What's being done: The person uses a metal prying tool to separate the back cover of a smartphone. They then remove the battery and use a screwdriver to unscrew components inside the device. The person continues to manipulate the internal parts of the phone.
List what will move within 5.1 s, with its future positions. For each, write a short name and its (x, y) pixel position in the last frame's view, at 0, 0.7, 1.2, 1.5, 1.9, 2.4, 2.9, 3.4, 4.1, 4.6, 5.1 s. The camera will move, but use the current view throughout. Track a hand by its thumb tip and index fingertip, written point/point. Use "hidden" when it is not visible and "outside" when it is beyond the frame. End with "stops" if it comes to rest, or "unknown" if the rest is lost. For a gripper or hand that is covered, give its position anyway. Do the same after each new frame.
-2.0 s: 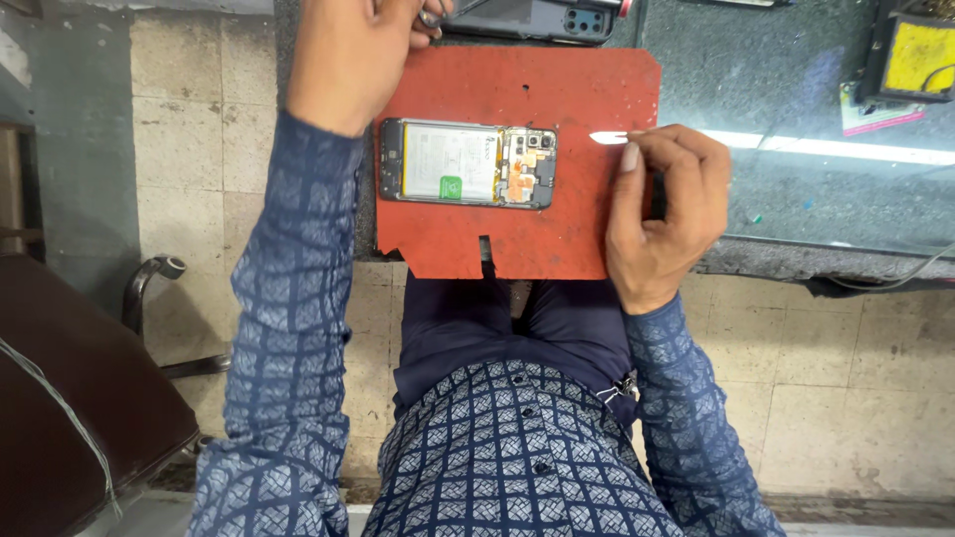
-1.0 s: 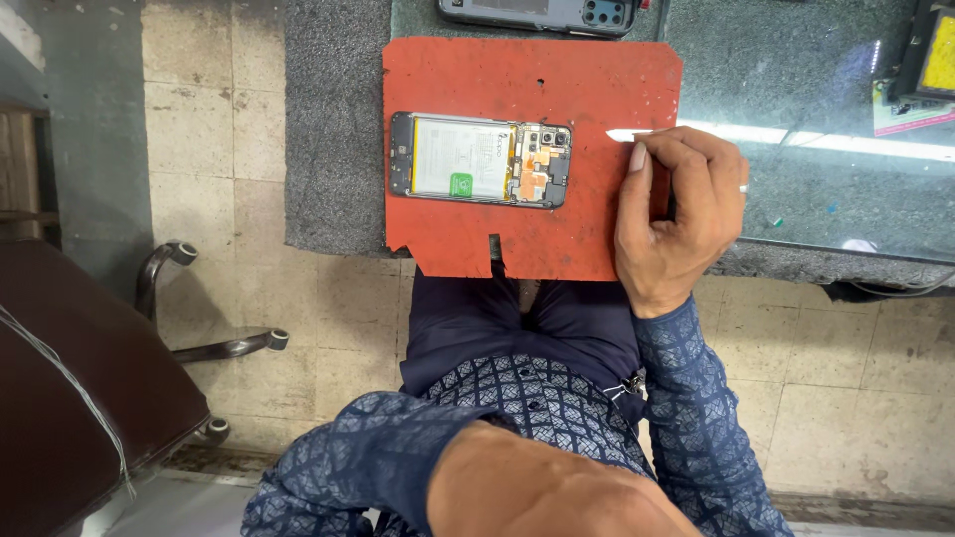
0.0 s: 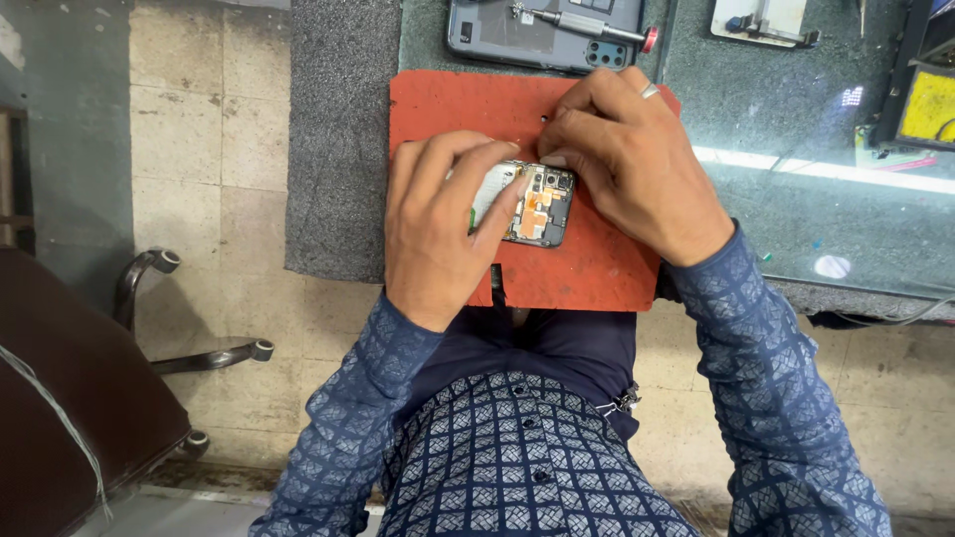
opened smartphone: (507, 200) (507, 200) (507, 200) (496, 201) (502, 213) (537, 152) (554, 164) (557, 163) (560, 146) (558, 164) (558, 143)
white phone battery with green tab: (489, 197) (489, 197) (489, 197) (488, 197) (492, 213) (537, 185) (553, 195) (552, 197) (542, 203) (553, 197) (537, 197)
left hand: (515, 180)/(506, 151) (500, 170)/(494, 163) (509, 190)/(500, 150) (501, 238)/(497, 138) (499, 230)/(493, 172) (525, 160)/(510, 118) (544, 181)/(524, 111) (544, 183)/(525, 113) (547, 203)/(524, 102) stops
right hand: (563, 153)/(553, 149) (534, 9)/(536, 4) (663, 84)/(651, 79) (677, 145)/(671, 142) (672, 153)/(665, 151) (690, 146)/(690, 134) (599, 158)/(601, 145) (599, 155)/(602, 143) (549, 174)/(554, 160) (595, 148)/(601, 155) (545, 159)/(555, 155)

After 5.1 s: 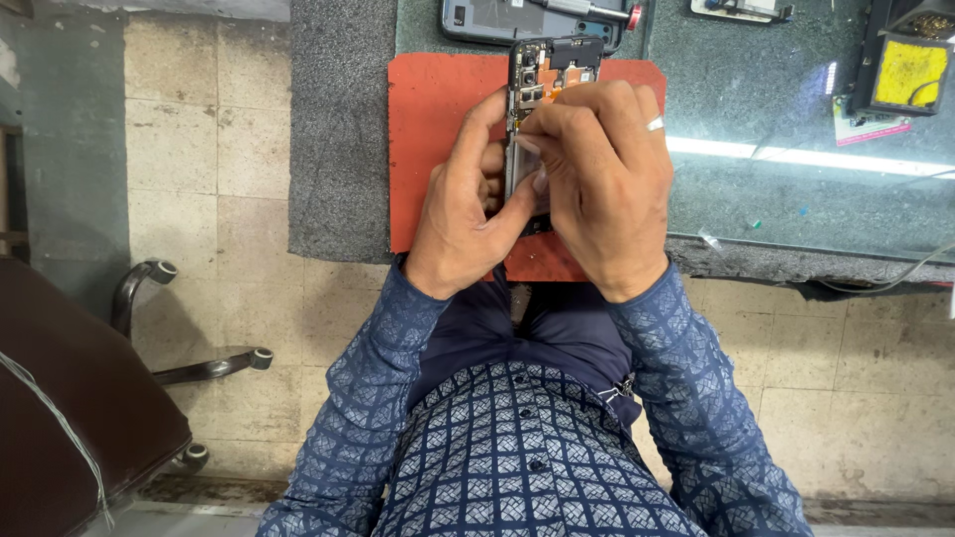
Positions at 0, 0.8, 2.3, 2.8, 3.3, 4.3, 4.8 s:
opened smartphone: (546, 119) (531, 123) (510, 145) (500, 150) (512, 162) (502, 149) (509, 159)
white phone battery with green tab: (530, 172) (534, 154) (522, 175) (515, 183) (522, 195) (746, 160) (742, 139)
left hand: (539, 181)/(512, 84) (521, 157)/(500, 83) (420, 88)/(538, 53) (413, 84)/(548, 87) (429, 96)/(562, 101) (408, 80)/(546, 77) (419, 89)/(564, 89)
right hand: (535, 134)/(544, 127) (646, 135)/(664, 123) (575, 169)/(587, 160) (553, 167)/(569, 165) (552, 180)/(566, 180) (815, 142)/(817, 138) (730, 141)/(755, 127)

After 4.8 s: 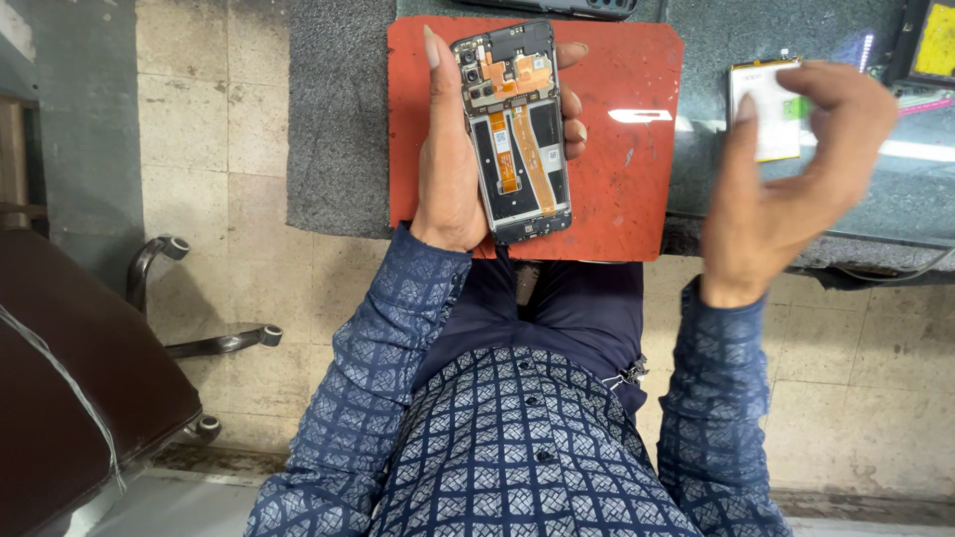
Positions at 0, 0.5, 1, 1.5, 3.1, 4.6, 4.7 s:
opened smartphone: (512, 133) (508, 127) (543, 118) (544, 126) stops
left hand: (415, 54)/(573, 56) (396, 66)/(542, 40) (412, 65)/(517, 43) (425, 73)/(520, 70) stops
right hand: (754, 113)/(782, 97) (553, 178)/(596, 135) (629, 126)/(651, 112) (630, 133)/(655, 123) stops

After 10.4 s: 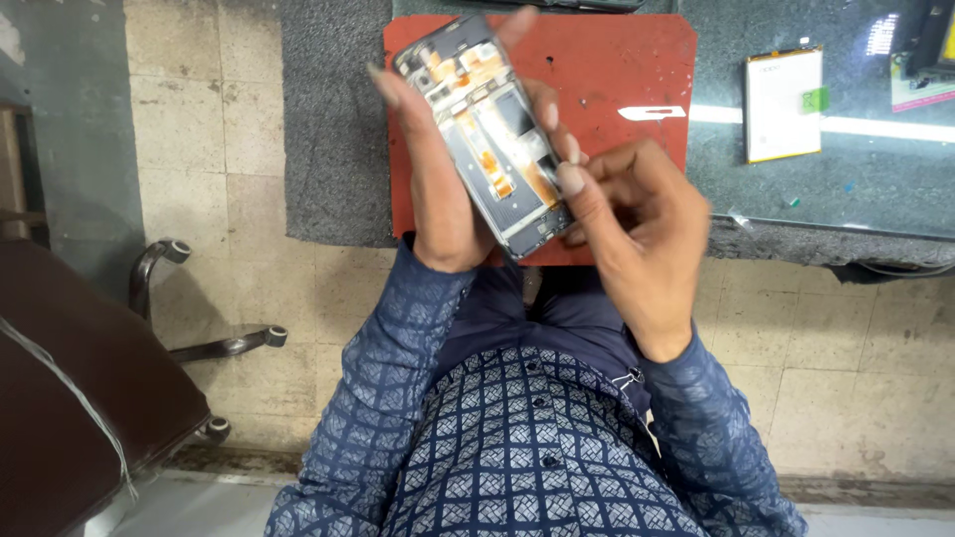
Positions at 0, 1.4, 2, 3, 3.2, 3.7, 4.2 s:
opened smartphone: (486, 137) (547, 159) (532, 147) (529, 149) (546, 143) (565, 132) (568, 127)
left hand: (364, 89)/(522, 35) (475, 97)/(544, 57) (442, 68)/(595, 69) (444, 72)/(532, 4) (518, 107)/outside (567, 128)/(526, 7) (578, 121)/(527, 5)
right hand: (571, 174)/(592, 172) (541, 158)/(565, 143) (575, 216)/(601, 210) (528, 265)/(539, 204) (556, 268)/(580, 197) (578, 257)/(597, 181) (583, 251)/(601, 175)

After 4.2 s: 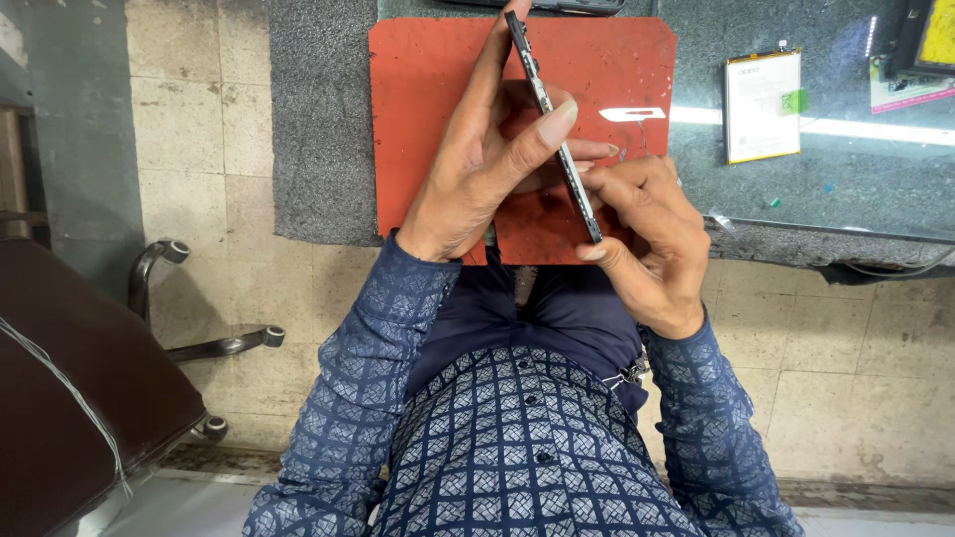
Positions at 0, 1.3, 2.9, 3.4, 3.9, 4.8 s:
left hand: (562, 120)/(513, 6) (557, 120)/outside (736, 245)/(841, 197) (730, 222)/(803, 175) (732, 214)/(773, 181) outside
right hand: (569, 249)/(587, 174) (571, 232)/(614, 164) unknown

